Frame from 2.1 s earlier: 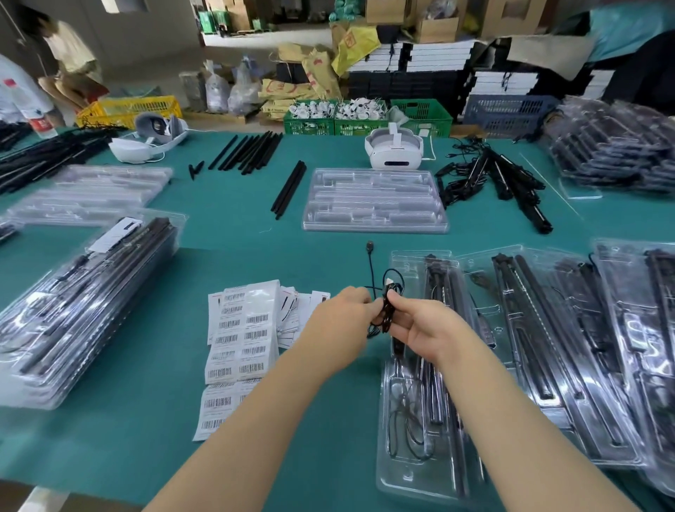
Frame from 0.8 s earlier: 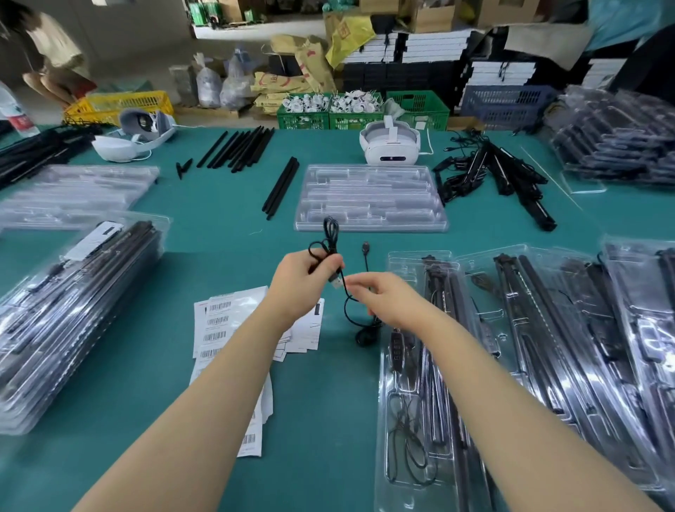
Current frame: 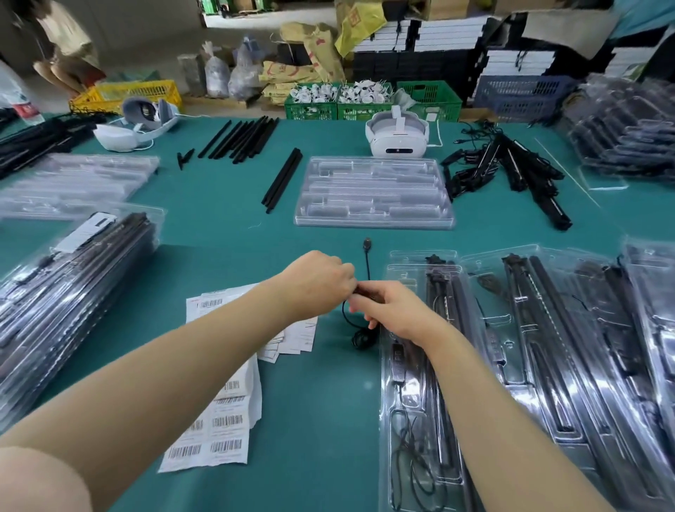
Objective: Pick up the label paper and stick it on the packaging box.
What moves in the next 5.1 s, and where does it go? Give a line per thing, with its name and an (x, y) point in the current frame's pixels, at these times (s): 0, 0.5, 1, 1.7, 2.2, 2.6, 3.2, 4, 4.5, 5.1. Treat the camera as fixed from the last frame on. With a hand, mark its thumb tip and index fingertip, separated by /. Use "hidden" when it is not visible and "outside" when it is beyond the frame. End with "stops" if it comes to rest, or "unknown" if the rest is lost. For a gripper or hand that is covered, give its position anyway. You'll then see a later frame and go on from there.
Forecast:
bundled black USB cable: (359, 291) (370, 278) (369, 283) (369, 284) (368, 287) (370, 286) (374, 289) (363, 291) stops
left hand: (337, 280)/(338, 285) (357, 263)/(360, 235) (358, 266)/(365, 280) (364, 276)/(361, 262) (367, 275)/(375, 277) (366, 273)/(372, 280) (372, 279)/(386, 281) (363, 275)/(374, 278) (362, 275)/(370, 275) (360, 281)/(372, 281)
right hand: (350, 296)/(344, 302) (368, 287)/(356, 288) (367, 288)/(352, 290) (372, 276)/(361, 296) (368, 271)/(380, 307) (384, 299)/(372, 305) (393, 303)/(385, 306) (370, 303)/(368, 305) (383, 320)/(371, 306) (364, 294)/(366, 293)

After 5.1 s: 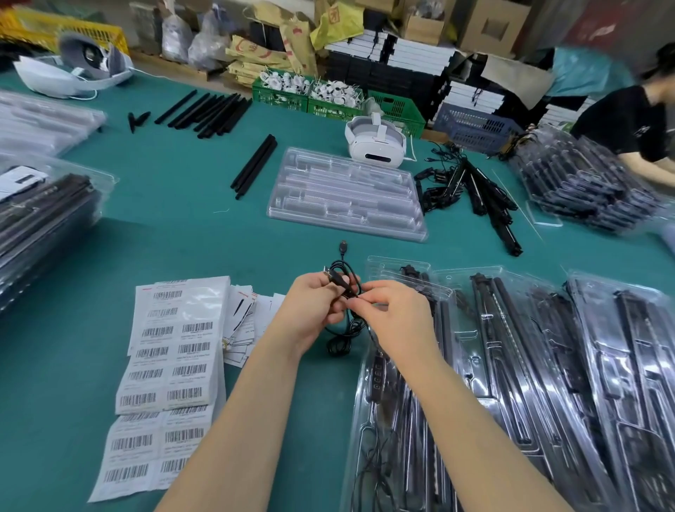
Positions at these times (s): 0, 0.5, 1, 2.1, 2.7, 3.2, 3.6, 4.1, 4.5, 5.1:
bundled black USB cable: (347, 292) (353, 291) (351, 295) (350, 309) (360, 319) (370, 324) (374, 322) (376, 324) (382, 324) (383, 330)
clear plastic packaging box with black light bars: (400, 412) (400, 412) (400, 412) (400, 412) (407, 422) (406, 425) stops
left hand: (341, 285)/(355, 287) (344, 299)/(366, 279) (349, 280)/(359, 282) (352, 290)/(347, 304) (364, 299)/(358, 317) (362, 314)/(369, 331) (362, 311)/(363, 290) (359, 311)/(373, 298) (370, 320)/(371, 292) (369, 308)/(380, 289)
right hand: (350, 300)/(350, 299) (350, 304)/(360, 306) (352, 296)/(359, 285) (361, 349)/(399, 294) (370, 351)/(389, 298) (367, 349)/(382, 300) (369, 349)/(383, 302) (369, 348)/(384, 302) (369, 349)/(382, 304) (372, 351)/(390, 300)

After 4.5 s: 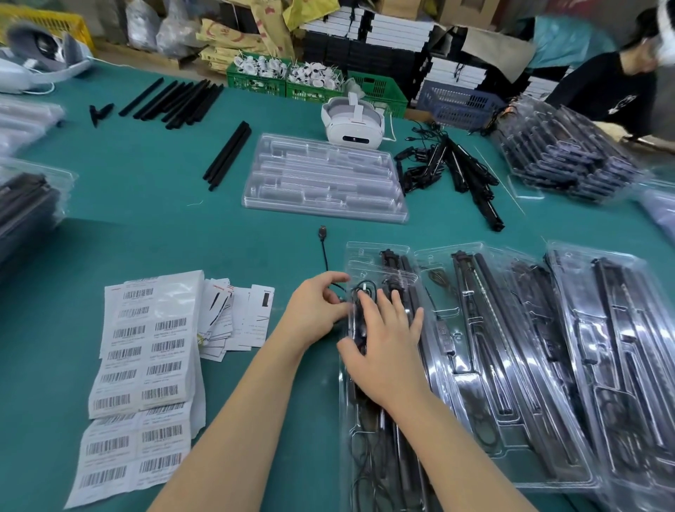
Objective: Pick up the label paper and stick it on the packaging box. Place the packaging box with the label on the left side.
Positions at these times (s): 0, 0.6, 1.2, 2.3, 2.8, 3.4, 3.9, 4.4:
bundled black USB cable: (362, 308) (363, 314) (356, 319) (345, 318) stops
small white card with black stripe: (259, 315) (259, 315) (259, 315) (259, 315) (267, 308) (269, 300) (269, 300) (267, 284)
left hand: (351, 305)/(351, 276) (350, 292)/(359, 273) (347, 293)/(360, 287) (321, 286)/(325, 282) (266, 303)/(248, 304) (259, 309)/(251, 303) (265, 311)/(252, 303) (253, 287)/(250, 274)
right hand: (349, 334)/(361, 288) (352, 335)/(369, 284) (344, 342)/(358, 289) (333, 333)/(353, 292) (331, 330)/(352, 290) (332, 329)/(352, 290) (329, 328)/(350, 293) (338, 327)/(350, 294)

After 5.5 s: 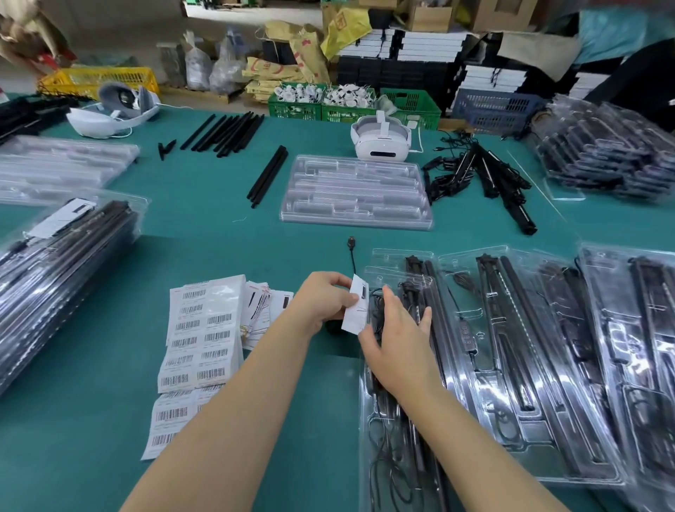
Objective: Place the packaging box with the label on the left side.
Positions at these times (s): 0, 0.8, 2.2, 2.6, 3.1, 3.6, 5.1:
clear plastic packaging box with black light bars: (404, 406) (403, 405) (404, 402) (380, 386) (383, 376) (380, 369) (375, 381)
small white card with black stripe: (358, 304) (377, 307) (377, 306) (390, 292) (378, 300) (374, 295) (357, 314)
left hand: (353, 300)/(356, 292) (365, 287)/(370, 297) (378, 310)/(360, 314) (386, 301)/(378, 281) (379, 298)/(367, 284) (374, 293)/(362, 279) (365, 290)/(374, 303)
right hand: (367, 322)/(389, 284) (361, 323)/(375, 304) (367, 320)/(405, 278) (366, 308)/(400, 246) (370, 260)/(391, 271) (378, 262)/(388, 274) (363, 275)/(365, 284)

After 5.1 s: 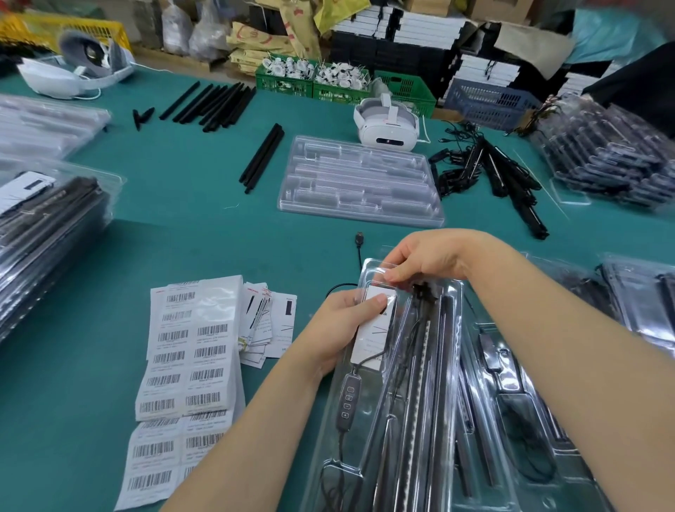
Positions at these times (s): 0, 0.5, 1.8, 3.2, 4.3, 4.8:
clear plastic packaging box with black light bars: (390, 401) (385, 399) (360, 391) (401, 334) stops
small white card with black stripe: (373, 326) (369, 324) (354, 242) hidden hidden hidden
sheet of barcode labels: (185, 382) (185, 382) (185, 382) (202, 385) (216, 378) (205, 381)
single barcode label: hidden hidden hidden hidden (222, 323) (210, 334)
left hand: (385, 300)/(392, 314) (381, 298)/(389, 311) (361, 258)/(386, 292) (223, 298)/(231, 282) (156, 331)/(130, 304) (173, 336)/(127, 288)
right hand: (381, 282)/(382, 292) (373, 279)/(376, 286) (422, 208)/(419, 234) (420, 299)/(417, 287) (234, 331)/(238, 315) (226, 343)/(235, 334)

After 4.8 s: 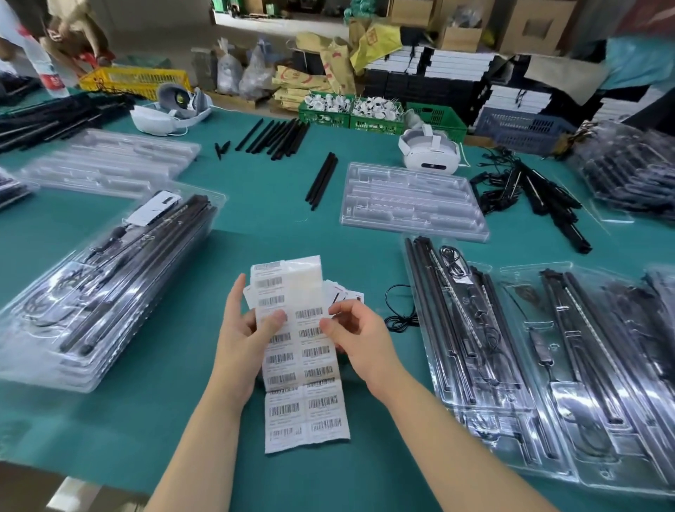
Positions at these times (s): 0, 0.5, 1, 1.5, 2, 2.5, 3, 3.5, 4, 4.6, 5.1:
sheet of barcode labels: (298, 355) (299, 358) (305, 367) (302, 372) (305, 372) (303, 372) (302, 372) (303, 373) (300, 361) stops
single barcode label: (309, 314) (311, 311) (316, 312) (316, 316) (314, 316) (313, 314) (312, 317) (314, 334) (386, 304) (469, 330) (510, 360)
left hand: (284, 313)/(248, 276) (292, 326)/(287, 295) (297, 326)/(296, 303) (300, 327)/(299, 309) (301, 325)/(300, 309) (302, 324)/(298, 309) (301, 323)/(297, 309) (299, 321)/(294, 302) (299, 309)/(298, 288) (464, 315)/(470, 319) (515, 357)/(516, 355)
right hand: (321, 322)/(327, 315) (325, 317)/(325, 289) (331, 317)/(327, 299) (327, 314)/(328, 311) (326, 307)/(329, 313) (327, 308)/(324, 308) (329, 311)/(330, 314) (331, 325)/(330, 325) (393, 314)/(401, 304) (480, 340)/(482, 332) (489, 383)/(512, 355)

